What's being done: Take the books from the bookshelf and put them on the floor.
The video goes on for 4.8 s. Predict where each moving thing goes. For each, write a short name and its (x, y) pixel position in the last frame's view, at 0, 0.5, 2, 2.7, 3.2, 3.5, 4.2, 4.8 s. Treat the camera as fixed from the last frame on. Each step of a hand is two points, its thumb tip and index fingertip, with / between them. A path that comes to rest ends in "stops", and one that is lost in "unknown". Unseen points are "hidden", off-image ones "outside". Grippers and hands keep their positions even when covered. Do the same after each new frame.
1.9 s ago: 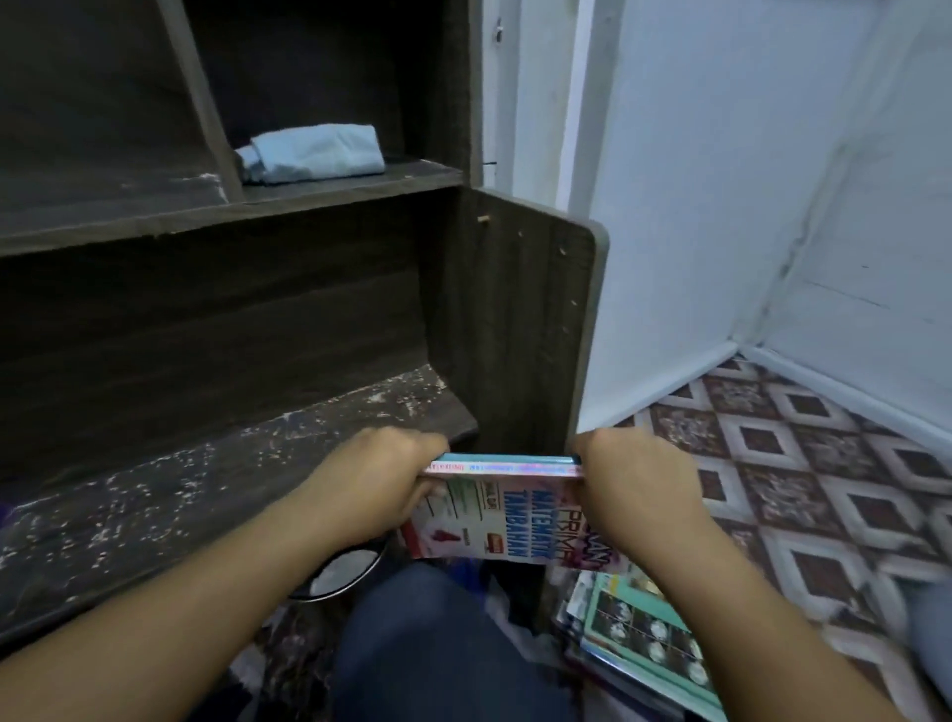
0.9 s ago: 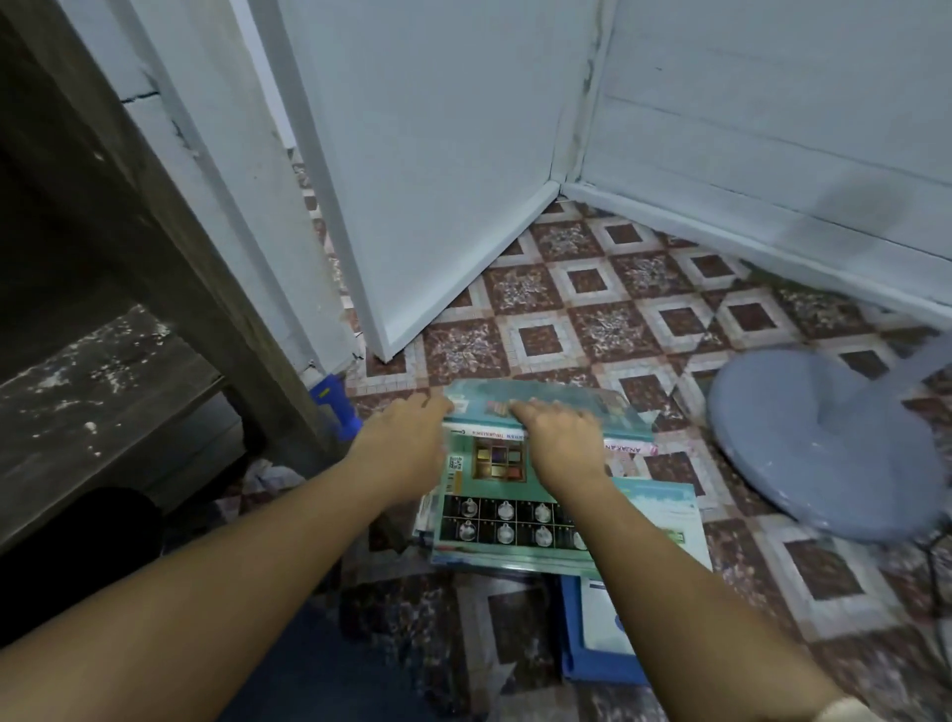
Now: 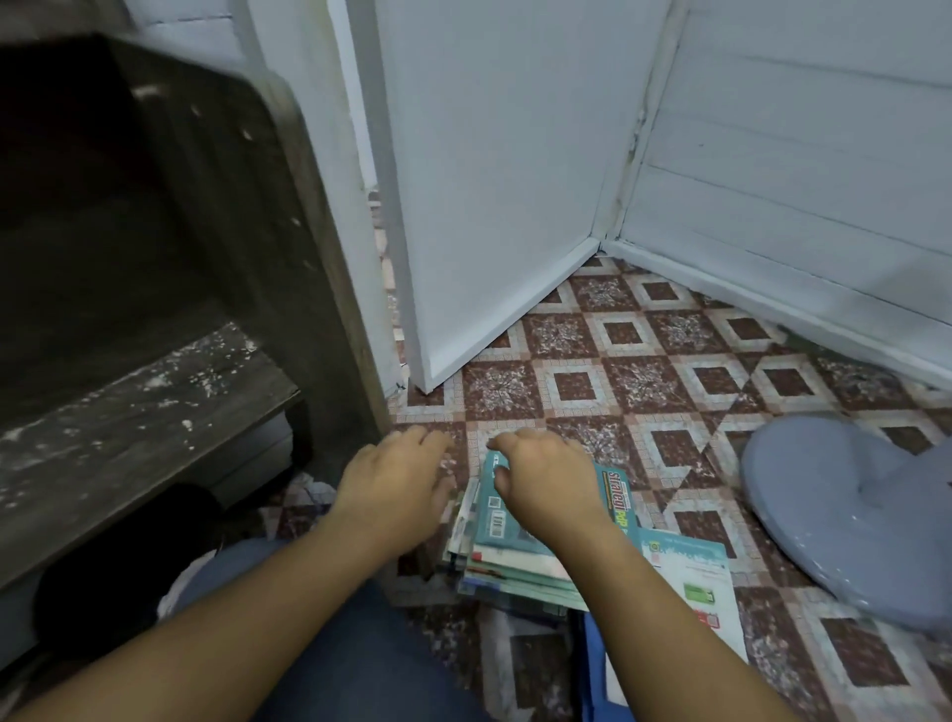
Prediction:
bunch of pink and purple books: hidden outside hidden outside outside outside outside (270, 585)
left hand: (456, 464)/(457, 426) (30, 519)/(11, 462) unknown
right hand: (498, 456)/(492, 439) (118, 484)/(126, 453) outside outside outside outside (108, 487)/(89, 455) (385, 491)/(369, 461)

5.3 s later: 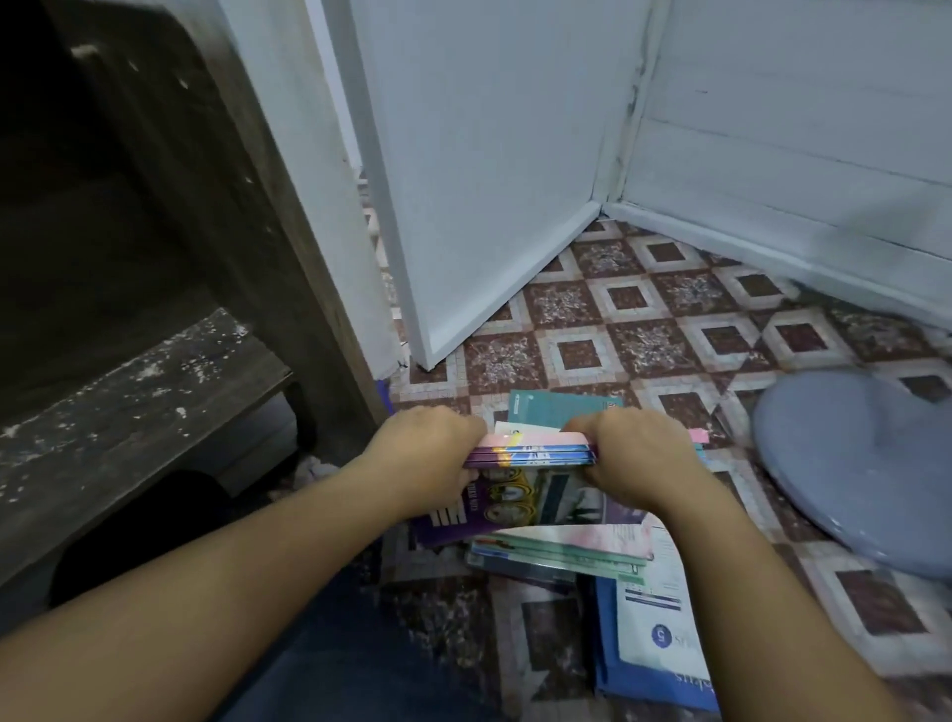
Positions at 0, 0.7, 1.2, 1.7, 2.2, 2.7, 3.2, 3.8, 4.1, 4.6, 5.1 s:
bunch of pink and purple books: (528, 473) (570, 438) (568, 443) (559, 450) (549, 438) (538, 440) (531, 450) (547, 444) (553, 447) (556, 474) (545, 471)
left hand: (481, 458)/(476, 440) (483, 466)/(497, 452) (489, 516)/(495, 485) (482, 529)/(495, 498) (494, 510)/(499, 504) (484, 507)/(499, 502) (493, 505)/(478, 452) (495, 507)/(472, 473) (493, 516)/(493, 497) (493, 518)/(509, 455) (520, 599)/(547, 497)
right hand: (576, 444)/(560, 429) (603, 521)/(579, 483) (597, 587)/(568, 527) (593, 613)/(569, 545) (559, 544)/(569, 530) (564, 523)/(579, 470) (568, 527)/(586, 472) (579, 510)/(649, 468) (585, 508)/(638, 479) (577, 529)/(619, 475) (554, 456)/(557, 432)

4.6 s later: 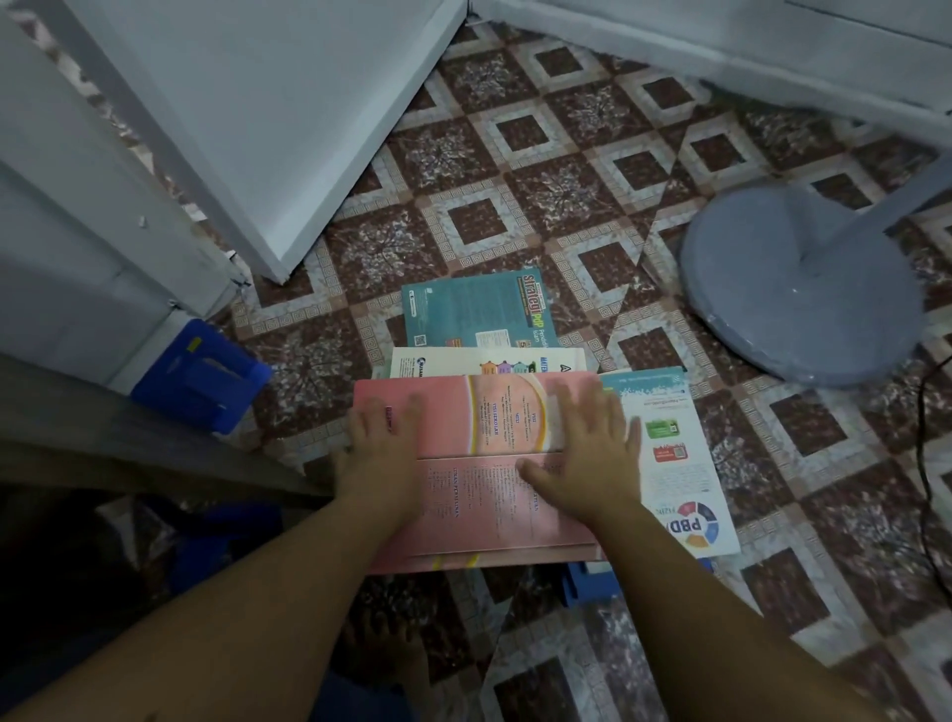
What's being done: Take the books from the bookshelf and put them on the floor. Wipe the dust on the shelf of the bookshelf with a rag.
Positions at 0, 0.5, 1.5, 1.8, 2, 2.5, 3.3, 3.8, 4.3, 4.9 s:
bunch of pink and purple books: (483, 470) (478, 472) (475, 452) (474, 460) (473, 466) (478, 463) (450, 291) stops
left hand: (409, 478)/(410, 390) (466, 566)/(474, 433) (445, 548)/(434, 412) (418, 529)/(414, 404) (404, 531)/(403, 426) (391, 528)/(414, 431) (404, 530)/(429, 456) (416, 473)/(409, 398) (389, 455)/(377, 399) outside
right hand: (519, 460)/(559, 378) (471, 372)/(469, 337) (485, 453)/(485, 404) (474, 484)/(484, 428) (456, 559)/(474, 455) (493, 633)/(460, 496) (506, 548)/(487, 479) (484, 505)/(486, 459) (471, 454)/(471, 435) outside

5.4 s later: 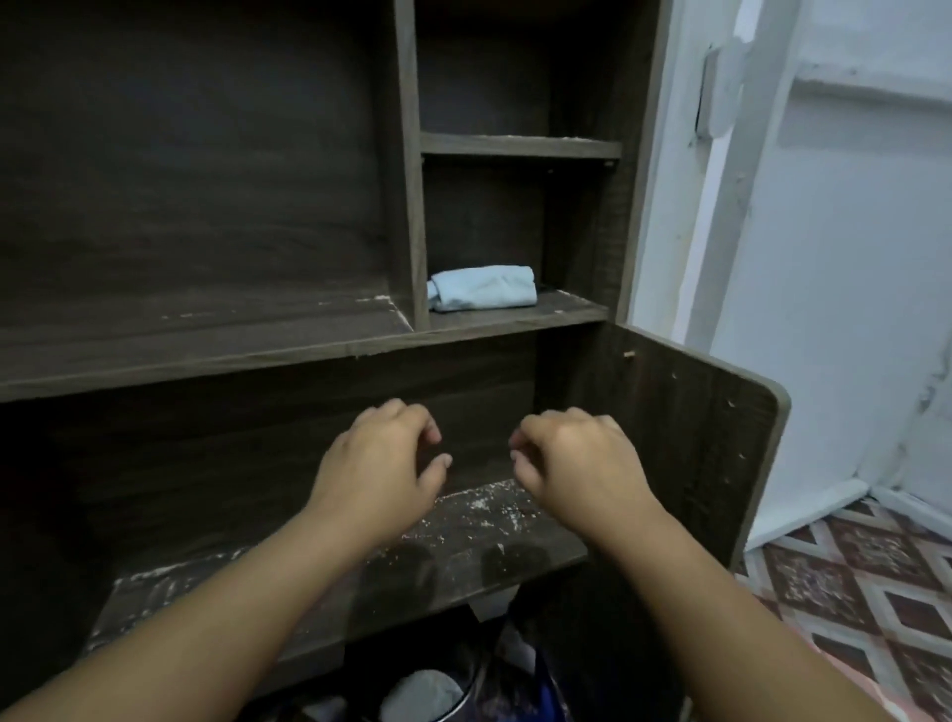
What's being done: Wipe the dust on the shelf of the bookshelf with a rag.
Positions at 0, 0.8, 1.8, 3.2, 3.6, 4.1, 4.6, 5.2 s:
light blue rag: (483, 287) (465, 289) (472, 507) (430, 560) (429, 557) (424, 557) (417, 538) (454, 506)
shiny metal trash bin: (424, 688) (424, 688) (424, 688) (424, 688) (424, 688) (417, 682) (420, 679) (445, 709)
left hand: (454, 451)/(441, 434) (425, 327)/(415, 288) (456, 488)/(457, 459) (406, 552)/(399, 545) (426, 589)/(416, 582) outside/(411, 716) outside (417, 697)/(420, 714)
right hand: (509, 445)/(505, 433) (483, 298)/(481, 275) (476, 523)/(473, 453) (458, 565)/(437, 531) (450, 576)/(438, 538) (455, 576)/(429, 525) (448, 554)/(427, 510) (467, 531)/(460, 489)

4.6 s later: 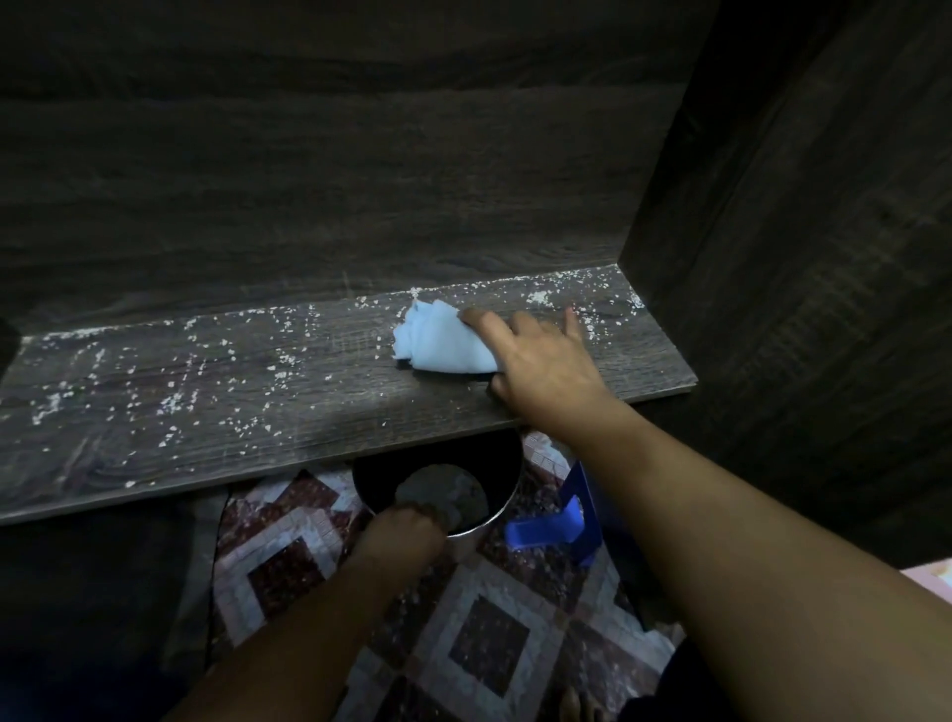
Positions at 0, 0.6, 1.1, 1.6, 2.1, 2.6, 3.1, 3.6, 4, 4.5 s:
light blue rag: (449, 339) (523, 300) (588, 324) (542, 338) (583, 306) (517, 348) (513, 348) (474, 374) (476, 389) (493, 329)
shiny metal trash bin: (442, 494) (479, 564) (499, 529) (508, 546) (496, 542) (487, 540) (468, 542) (452, 548) (459, 549) (461, 535)
left hand: (424, 552)/(410, 560) (443, 557)/(444, 568) (470, 558)/(464, 565) (443, 571)/(454, 577) (424, 565)/(448, 568) (423, 558)/(442, 566) (399, 574)/(421, 575) (374, 597)/(404, 586) (390, 571)/(416, 574) (392, 584)/(418, 559)
right hand: (495, 367)/(468, 301) (543, 345)/(539, 270) (605, 355)/(595, 304) (546, 387)/(543, 325) (589, 346)/(586, 293) (527, 401)/(515, 337) (534, 399)/(519, 332) (513, 410)/(491, 364) (522, 426)/(481, 372) (531, 365)/(504, 307)

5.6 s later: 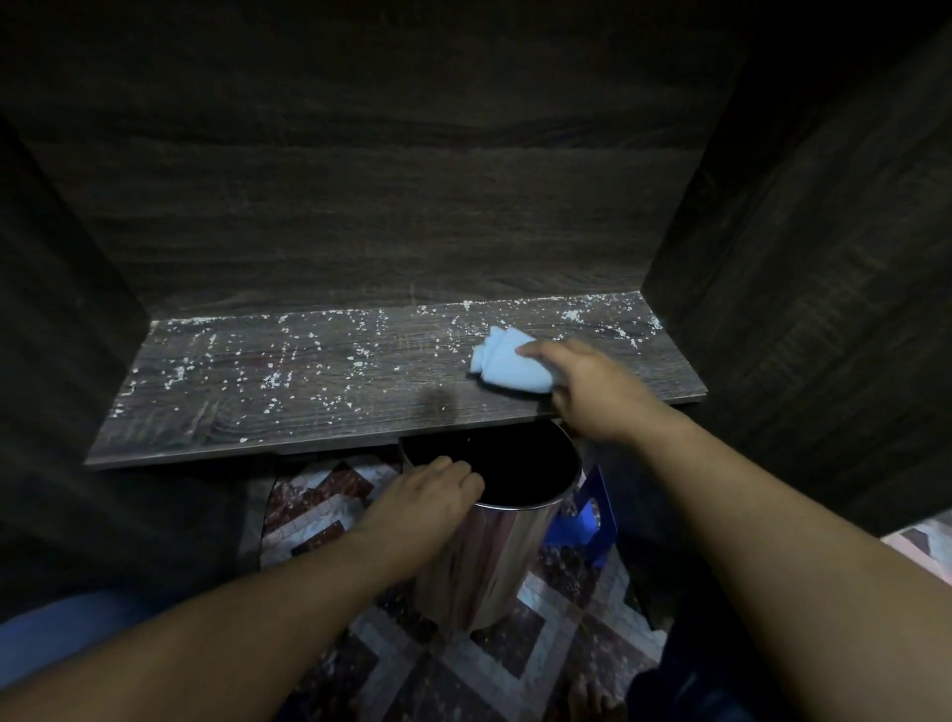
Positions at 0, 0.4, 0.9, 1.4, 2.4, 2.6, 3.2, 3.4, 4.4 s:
light blue rag: (513, 362) (517, 382) (603, 334) (630, 330) (631, 305) (588, 318) (654, 281) (645, 288) (655, 288)
shiny metal trash bin: (488, 517) (495, 513) (524, 506) (536, 500) (532, 491) (530, 492) (523, 491) stops
left hand: (430, 526)/(457, 514) (453, 509)/(467, 510) (469, 532)/(499, 505) (481, 530)/(506, 501) (477, 522)/(504, 491) (474, 520)/(501, 490) (471, 512)/(495, 486) (468, 518)/(493, 489) (467, 520)/(493, 490)
right hand: (557, 390)/(522, 343) (559, 414)/(521, 367) (626, 375)/(616, 327) (630, 366)/(635, 323) (631, 342)/(632, 301) (595, 357)/(590, 310) (658, 321)/(659, 278) (648, 323)/(650, 285) (656, 321)/(655, 289)

